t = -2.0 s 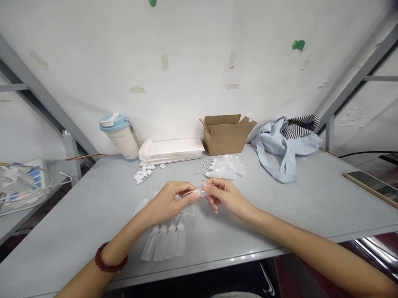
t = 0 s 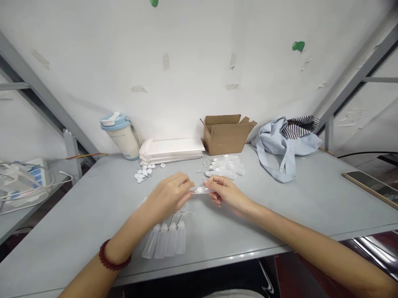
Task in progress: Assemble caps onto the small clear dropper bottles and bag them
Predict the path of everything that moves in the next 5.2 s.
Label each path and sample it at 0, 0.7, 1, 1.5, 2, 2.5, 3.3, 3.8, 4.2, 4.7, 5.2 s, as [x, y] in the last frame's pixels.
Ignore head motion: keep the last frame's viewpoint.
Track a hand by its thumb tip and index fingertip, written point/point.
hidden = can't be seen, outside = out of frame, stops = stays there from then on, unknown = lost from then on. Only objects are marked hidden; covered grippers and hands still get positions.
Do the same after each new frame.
small clear dropper bottle: [206, 190] [223, 165] [222, 167] [225, 163] [224, 164] hidden hidden hidden hidden hidden hidden
small clear dropper bottle: [181, 239] [181, 239] [181, 239] [181, 239] [181, 239] [180, 239] [193, 225] [202, 202] [207, 195] [200, 205] [203, 196]
small white cap: [200, 190] [213, 161] [212, 165] hidden hidden hidden hidden hidden hidden hidden hidden
small white cap: hidden hidden hidden hidden hidden hidden [165, 168] [180, 183] [187, 185] [191, 194] [192, 192]
left hand: [193, 190]/[192, 189] [159, 170]/[166, 167] [157, 170]/[167, 165] [158, 172]/[168, 168] [159, 172]/[166, 169] [162, 172]/[165, 167] [167, 169]/[169, 166] [183, 184]/[181, 183] [190, 186]/[196, 183] [194, 196]/[192, 199] [197, 191]/[195, 196]
right hand: [204, 181]/[214, 190] [219, 165]/[219, 163] [217, 167]/[218, 165] [225, 160]/[224, 157] [222, 165]/[220, 158] [193, 239]/[179, 239] [189, 277]/[198, 242] [200, 213]/[198, 207] [204, 199]/[201, 197] [201, 209]/[202, 212] [202, 199]/[199, 192]

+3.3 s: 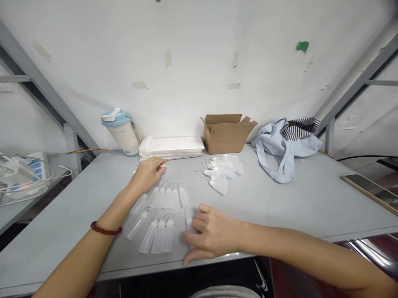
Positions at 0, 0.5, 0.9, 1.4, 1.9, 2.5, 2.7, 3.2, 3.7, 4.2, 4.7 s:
small clear dropper bottle: [190, 222] [199, 199] [204, 193] [198, 202] [200, 194] [201, 190] [200, 191] [204, 193] [202, 192] [203, 192] [200, 189]
small white cap: [164, 166] [178, 180] [185, 182] [189, 191] [190, 190] [193, 185] stops
left hand: [166, 166]/[168, 164] [181, 182]/[180, 180] [188, 183]/[194, 181] [192, 193]/[190, 196] [195, 188]/[193, 194] [196, 184]/[194, 189] [196, 185]/[190, 195] [196, 187]/[194, 190] [196, 183]/[190, 194] [196, 186]/[195, 188] [195, 182]/[185, 198]
right hand: [184, 272]/[194, 238] [197, 211]/[195, 205] [202, 196]/[199, 195] [198, 206]/[199, 209] [200, 197]/[197, 189] [201, 192]/[196, 186] [200, 193]/[196, 187] [202, 187]/[198, 189] [201, 186]/[199, 186] [202, 186]/[201, 185] [201, 195]/[198, 186]

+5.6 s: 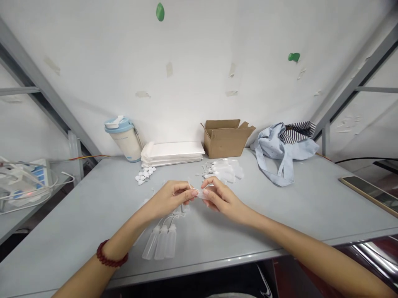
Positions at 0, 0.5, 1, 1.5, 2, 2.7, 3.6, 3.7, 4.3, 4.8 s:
small clear dropper bottle: [204, 195] [202, 189] [205, 190] [203, 196] [208, 200] [206, 191] [232, 156] [232, 156] [228, 162] [226, 163]
small white cap: [196, 192] [193, 186] [197, 190] [194, 197] [201, 201] [198, 191] [226, 152] [225, 153] [222, 161] hidden
left hand: [198, 191]/[193, 203] [196, 185]/[189, 196] [200, 190]/[195, 201] [199, 194]/[188, 212] [207, 206]/[198, 212] [200, 188]/[196, 205] [149, 174]/[148, 173] [141, 177]/[140, 176] unknown
right hand: [205, 190]/[203, 190] [202, 197]/[203, 187] [208, 187]/[206, 189] [207, 187]/[207, 195] [203, 193]/[214, 197] [203, 194]/[202, 189] [231, 155]/[228, 155] [229, 157]/[229, 153] [227, 161]/[225, 161] [229, 160]/[227, 156]

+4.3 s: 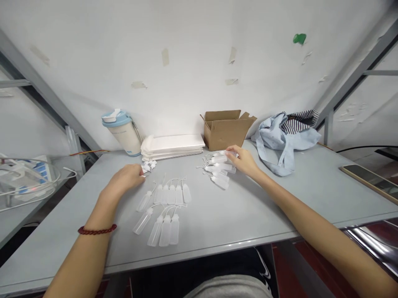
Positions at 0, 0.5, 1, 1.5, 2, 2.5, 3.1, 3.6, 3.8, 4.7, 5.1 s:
small clear dropper bottle: [187, 194] [187, 194] [186, 193] [191, 190] [201, 180] [201, 183] stops
small white cap: hidden hidden [165, 166] [177, 167] [177, 162] [191, 173] [194, 182] stops
right hand: [227, 153]/[226, 152] [230, 151]/[228, 148] [193, 200]/[186, 195] [191, 202]/[187, 196] [198, 188]/[197, 186] [205, 193]/[201, 194] [209, 185]/[208, 187] [206, 176]/[207, 178] [207, 173]/[206, 179] stops

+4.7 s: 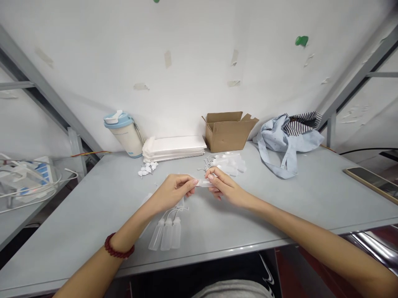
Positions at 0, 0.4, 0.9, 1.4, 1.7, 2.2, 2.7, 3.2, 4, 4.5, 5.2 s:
small clear dropper bottle: [205, 184] [206, 184] [206, 182] [206, 182] [207, 185] [207, 184] [207, 185] [210, 186] [231, 152] [229, 156] hidden
small white cap: [197, 183] [198, 183] [197, 184] [199, 185] [200, 187] [201, 186] [199, 186] [202, 188] [223, 150] [221, 155] hidden
left hand: [199, 181]/[196, 194] [200, 182]/[198, 193] [201, 186]/[199, 196] [202, 184]/[199, 201] [203, 190]/[194, 205] [202, 190]/[198, 198] [202, 183]/[198, 201] [202, 191]/[201, 200] [143, 165]/[147, 164] [147, 169]/[153, 168] [153, 174]/[155, 173]
right hand: [209, 175]/[209, 181] [209, 175]/[208, 181] [209, 181]/[206, 179] [210, 178]/[206, 179] [210, 178]/[208, 183] [207, 176]/[210, 184] [206, 185]/[203, 187] [207, 181]/[206, 191] [231, 152]/[232, 150] [230, 152]/[230, 151] [189, 257]/[173, 232]

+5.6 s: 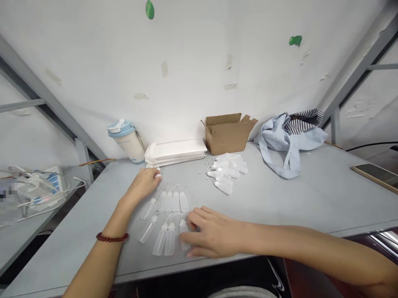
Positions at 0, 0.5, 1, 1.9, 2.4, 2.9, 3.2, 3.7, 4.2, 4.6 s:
small clear dropper bottle: [184, 235] [198, 230] [206, 203] [202, 203] [202, 203] [199, 192] [202, 191] [203, 187] [204, 188] [203, 191]
small white cap: [158, 175] [161, 172] [187, 182] [194, 191] [196, 196] [191, 190] [194, 189] [196, 185] [197, 187] [196, 190]
left hand: [159, 176]/[159, 176] [164, 174]/[164, 175] [190, 183]/[188, 185] [198, 190]/[197, 192] [200, 197]/[199, 198] [194, 190]/[194, 190] [197, 190]/[197, 192] [197, 183]/[194, 196] [197, 186]/[199, 193] [198, 186]/[194, 201]
right hand: [187, 258]/[185, 240] [191, 242]/[202, 237] [204, 213]/[207, 209] [205, 210]/[198, 209] [205, 215]/[200, 216] [210, 199]/[196, 201] [215, 193]/[200, 200] [211, 189]/[202, 197] [214, 191]/[203, 198] [214, 195]/[199, 199]

